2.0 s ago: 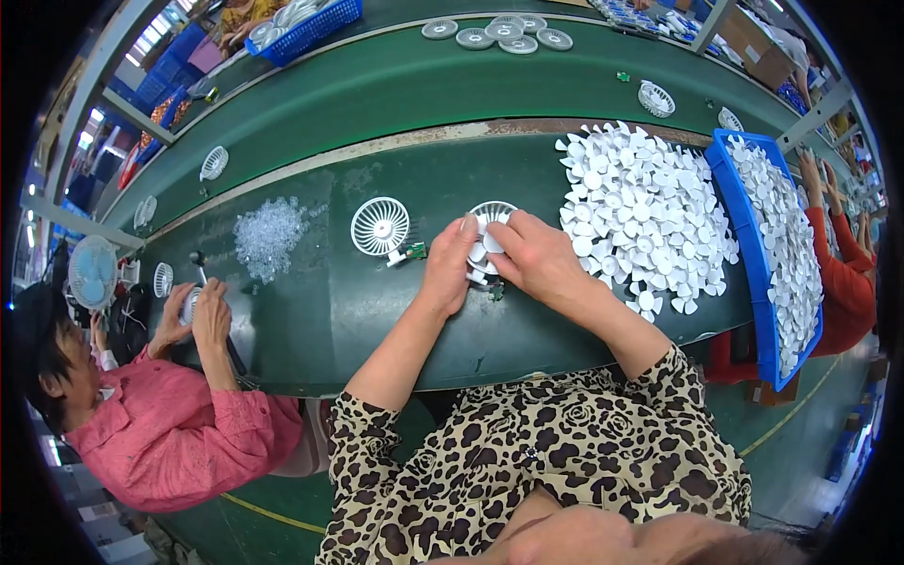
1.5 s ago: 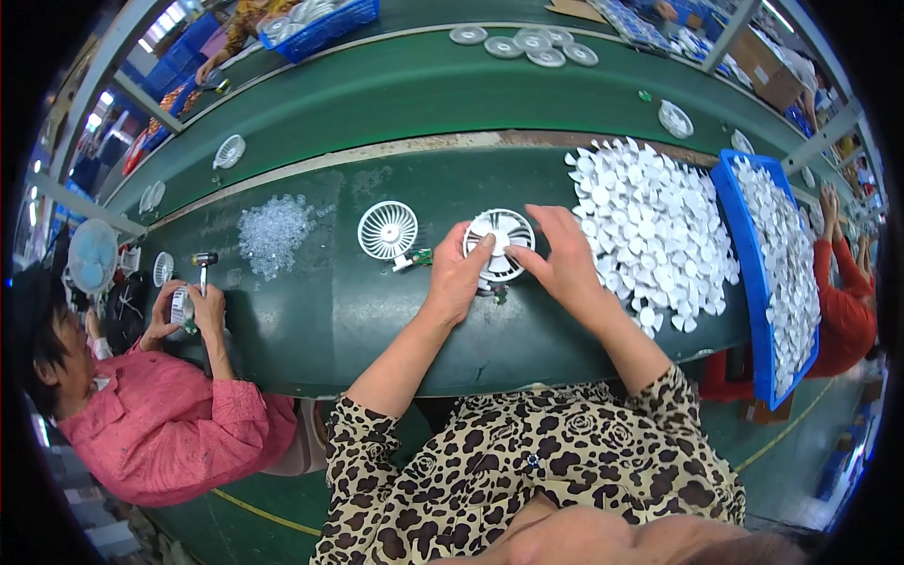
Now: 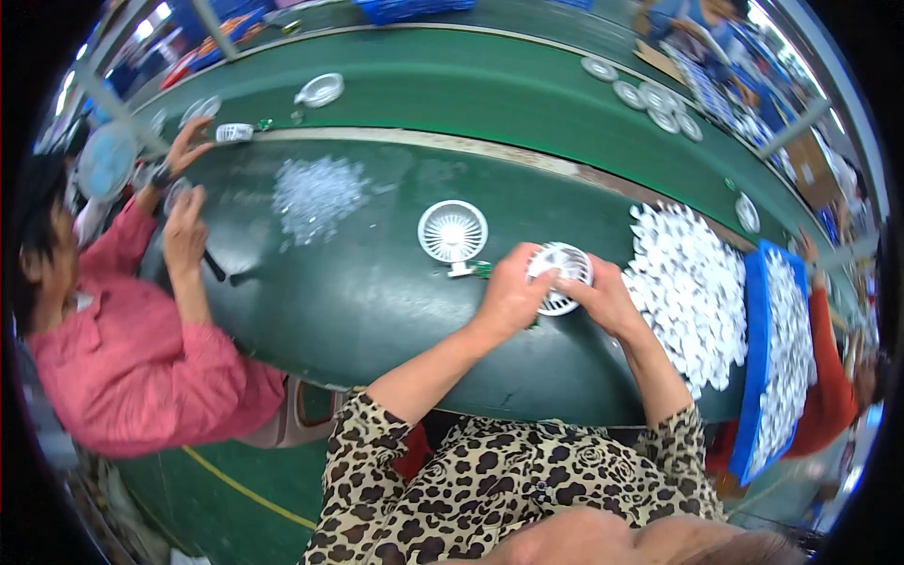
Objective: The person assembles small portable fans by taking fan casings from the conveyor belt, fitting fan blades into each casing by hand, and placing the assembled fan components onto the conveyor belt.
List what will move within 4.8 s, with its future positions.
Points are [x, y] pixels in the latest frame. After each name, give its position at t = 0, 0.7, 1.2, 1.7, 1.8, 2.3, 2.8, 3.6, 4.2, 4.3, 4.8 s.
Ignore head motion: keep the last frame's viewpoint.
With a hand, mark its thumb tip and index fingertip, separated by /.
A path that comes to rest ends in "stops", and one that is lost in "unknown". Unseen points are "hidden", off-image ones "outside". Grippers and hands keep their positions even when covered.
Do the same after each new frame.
white fan casing: [558, 277] [616, 136] stops
white fan casing: [452, 232] [508, 260] [549, 256] [532, 235] [530, 235] [546, 248] [559, 268] [653, 134] stops
white fan casing: hidden [309, 89] [309, 89] [309, 89] [309, 89] [309, 89] [309, 89] [309, 89] [309, 89] [309, 89] [383, 83]
white fan blade: [558, 274] [616, 134] stops
white fan blade: hidden [662, 379] [637, 385] [556, 334] [546, 339] [545, 242] [558, 264] [653, 133] stops
white fan blade: hidden hidden hidden hidden hidden hidden hidden [655, 244] [562, 298] [548, 303] [545, 302]
left hand: [555, 272]/[547, 255] [480, 229]/[475, 225] [525, 230]/[531, 239] [537, 228]/[538, 220] [527, 224]/[531, 221] [544, 239]/[544, 235] [542, 258]/[537, 247] [541, 257]/[540, 250] [554, 262]/[555, 250] [562, 247]/[558, 224] [402, 100]/[410, 80]
right hand: [560, 280]/[561, 272] [674, 354]/[681, 344] [634, 393]/[639, 374] [568, 347]/[560, 325] [561, 347]/[554, 321] [550, 263]/[554, 236] [546, 273]/[557, 259] [655, 260]/[665, 246] [569, 309]/[573, 284] [554, 317]/[556, 295] [549, 316]/[554, 296]

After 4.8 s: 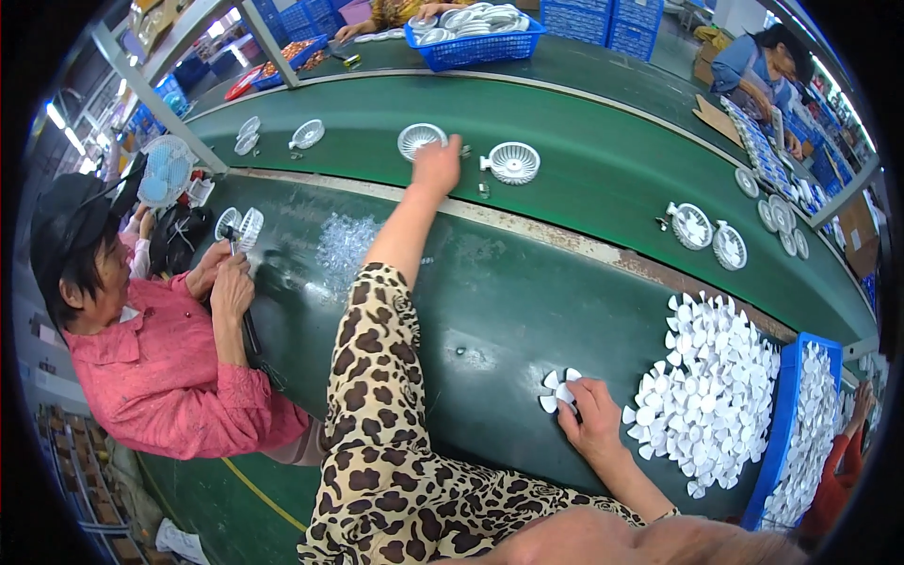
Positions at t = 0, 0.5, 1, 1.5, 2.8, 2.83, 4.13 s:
white fan casing: [514, 162] [562, 201] [549, 363] [596, 387] [605, 437] [609, 437] [768, 380]
white fan casing: [421, 143] [512, 168] [488, 286] [490, 282] [490, 282] [490, 282] [533, 321]
white fan blade: [561, 391] [542, 406] [551, 439] [566, 493] [606, 433] [611, 435] [769, 379]
left hand: [443, 158]/[452, 137] [550, 202]/[553, 198] [538, 317]/[545, 305] [586, 307]/[582, 298] [578, 363]/[578, 346] [579, 366]/[579, 349] [522, 304]/[519, 301]
right hand: [563, 404]/[570, 387] [571, 398]/[577, 382] [568, 388]/[576, 375] [581, 437]/[579, 415] [588, 378]/[603, 352] [585, 380]/[596, 359] [694, 335]/[701, 318]

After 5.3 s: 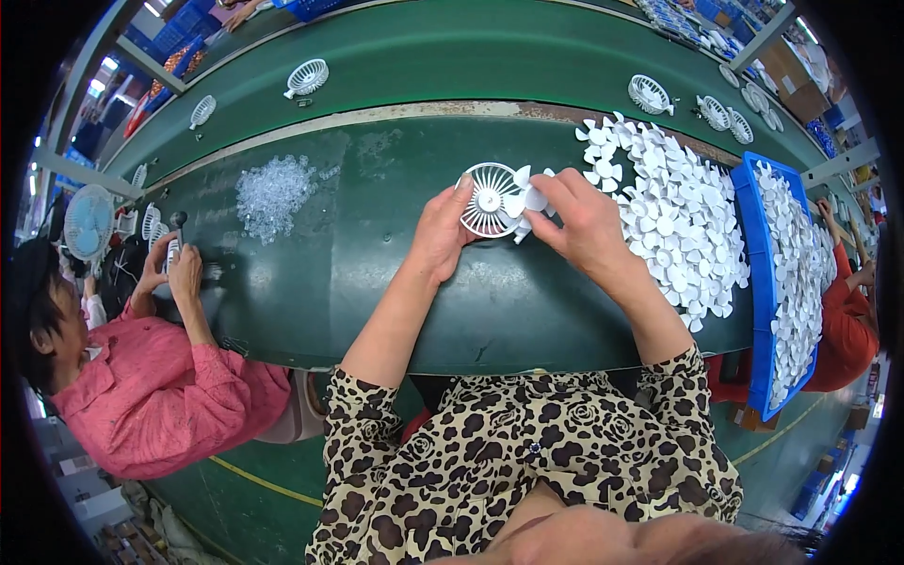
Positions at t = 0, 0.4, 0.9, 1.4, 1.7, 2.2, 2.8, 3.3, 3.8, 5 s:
white fan casing: [489, 199] [498, 209] [497, 210] [491, 209] [493, 208] [481, 199] [512, 175] [686, 103] stops
white fan casing: [308, 76] [308, 76] [308, 76] [308, 76] [308, 76] [308, 76] [308, 76] [308, 76] [308, 76] [497, 211]
white fan blade: [525, 195] [500, 202] [497, 207] [489, 204] [493, 204] [481, 194] [512, 175] [687, 103] stops
white fan blade: hidden hidden hidden hidden hidden hidden hidden [595, 157] [520, 286] [519, 303]
left hand: [464, 175]/[489, 186] [486, 195]/[498, 195] [491, 200]/[490, 187] [491, 202]/[489, 196] [494, 199]/[490, 192] [475, 196]/[468, 180] [479, 190]/[467, 169] [480, 205]/[479, 194] [475, 115]/[464, 86] [462, 188]/[461, 183]
right hand: [535, 216]/[539, 188] [504, 225]/[505, 200] [507, 217]/[512, 184] [500, 222]/[496, 200] [500, 221]/[499, 199] [488, 222]/[488, 188] [514, 182]/[523, 178] [592, 173]/[595, 164] [516, 296]/[510, 269] [529, 308]/[510, 285]

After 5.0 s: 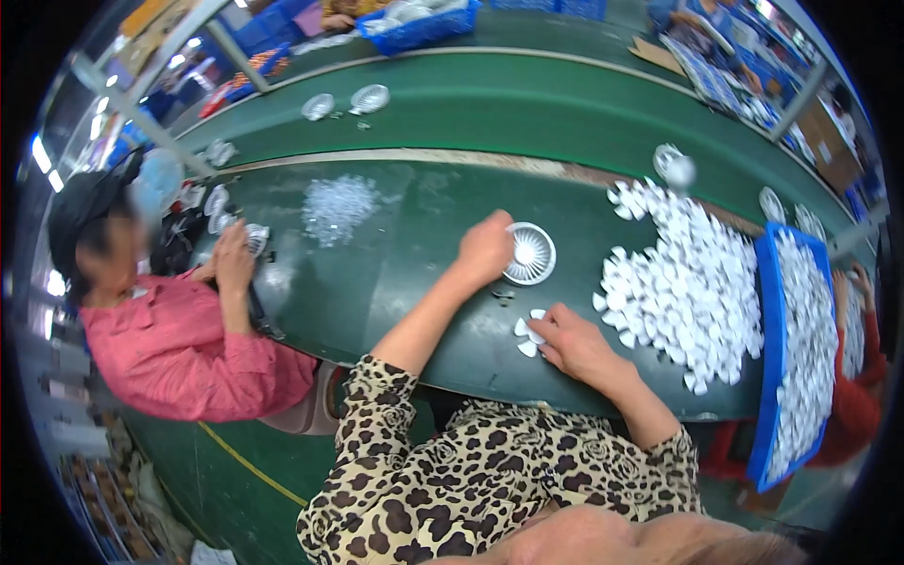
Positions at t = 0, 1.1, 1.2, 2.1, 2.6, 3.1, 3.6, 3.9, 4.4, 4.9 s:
white fan casing: [525, 253] [542, 257] [544, 257] [623, 134] stops
white fan casing: [370, 99] [370, 99] [370, 99] [370, 99] [370, 99] [370, 99] [440, 83] [455, 99] [513, 239] [560, 264]
white fan casing: [318, 106] [318, 106] [318, 106] [318, 106] [318, 106] [370, 98] [433, 93] [443, 115] [465, 218] [475, 224]
white fan blade: [533, 333] [541, 256] [542, 256] [622, 133] stops
white fan blade: hidden [626, 200] [626, 200] [622, 200] [532, 294] [536, 308] [539, 308] [534, 306] [539, 317] [552, 357]
left hand: [506, 235]/[506, 230] [533, 258]/[531, 249] [533, 258]/[530, 249] [529, 249]/[528, 229] [519, 197]/[514, 178] [393, 105]/[388, 98] [476, 113]/[483, 108] [489, 124]/[491, 123] [505, 235]/[513, 226] [551, 217]/[545, 208]
right hand: [547, 349]/[533, 325] [539, 269]/[551, 257] [538, 271]/[551, 259] [633, 209]/[624, 200] [548, 312]/[545, 290] [554, 335]/[555, 314] [559, 337]/[560, 314] [555, 332]/[559, 312] [548, 320]/[550, 300] [563, 348]/[563, 328]

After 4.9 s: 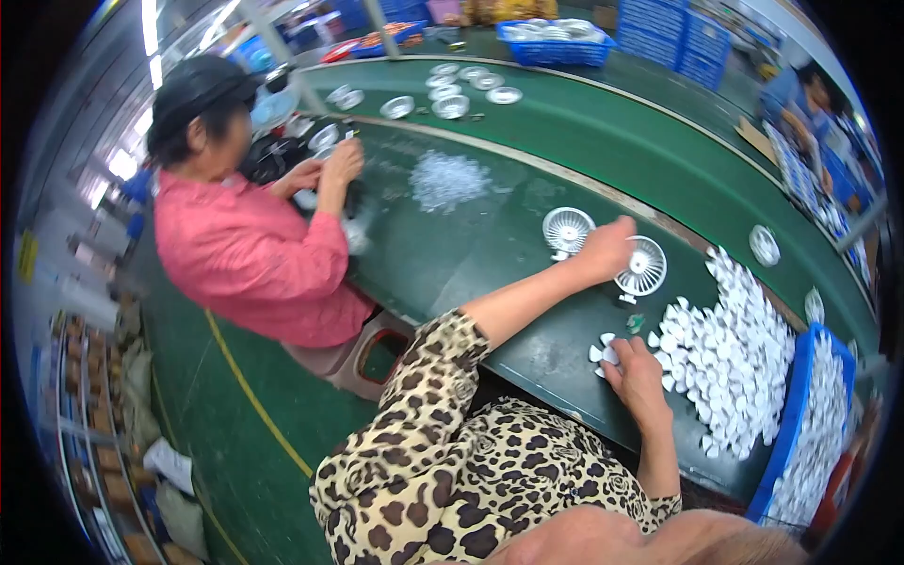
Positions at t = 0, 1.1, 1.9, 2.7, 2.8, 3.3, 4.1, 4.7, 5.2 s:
white fan casing: [638, 266] [636, 258] [700, 191] stops
white fan casing: [568, 230] [568, 230] [583, 246] [614, 252] [614, 249] [619, 246] [668, 190] [704, 174] [704, 174]
white fan blade: [606, 355] [635, 258] [700, 189] stops
white fan blade: hidden hidden hidden [666, 265] [665, 261] [633, 220] [672, 188] [704, 173] [704, 173]
white fan blade: hidden hidden hidden hidden hidden hidden hidden [718, 272] [617, 334]
left hand: [627, 245]/[623, 236] [615, 281]/[613, 269] [565, 234]/[561, 233] [599, 252]/[604, 253] [599, 249]/[603, 252] [607, 254]/[611, 258] [586, 242]/[583, 232] [597, 267]/[597, 258] [526, 154]/[526, 138]
right hand: [606, 366]/[612, 347] [619, 294]/[634, 281] [705, 263]/[705, 252] [654, 289]/[659, 276] [655, 286]/[659, 271] [607, 276]/[611, 249] [660, 214]/[658, 223] [712, 286]/[717, 267] [619, 342]/[626, 317]

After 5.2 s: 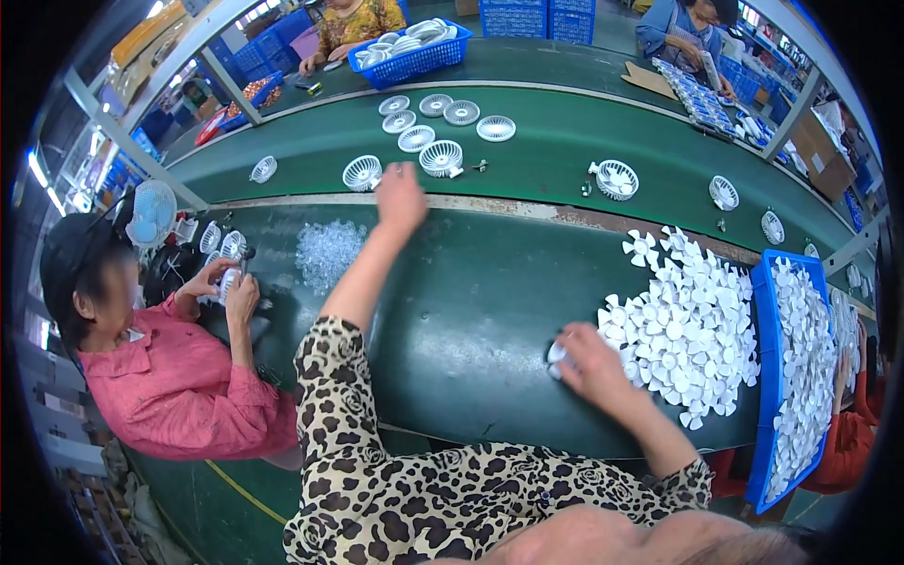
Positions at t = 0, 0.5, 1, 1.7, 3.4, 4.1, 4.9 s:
white fan casing: [441, 157] [482, 159] [502, 308] [519, 310] [537, 319] [633, 189] [633, 189]
white fan casing: [363, 172] [441, 163] [444, 269] [445, 268] [445, 268] [473, 273] [503, 278]
white fan blade: [562, 359] [554, 361] [559, 368] [558, 367] [537, 314] [633, 187] [633, 187]
white fan blade: [641, 249] [641, 249] [641, 249] [641, 249] [641, 249] [639, 240] [536, 338]
left hand: [419, 190]/[414, 172] [474, 176]/[476, 171] [472, 298]/[479, 288] [523, 271]/[523, 266] [531, 309]/[528, 295] [450, 265]/[450, 259] [505, 278]/[507, 270]
right hand: [567, 365]/[567, 340] [553, 368]/[556, 344] [558, 372]/[563, 351] [563, 373]/[569, 355] [539, 320]/[543, 312] [639, 244]/[633, 227] [545, 359]/[538, 335]

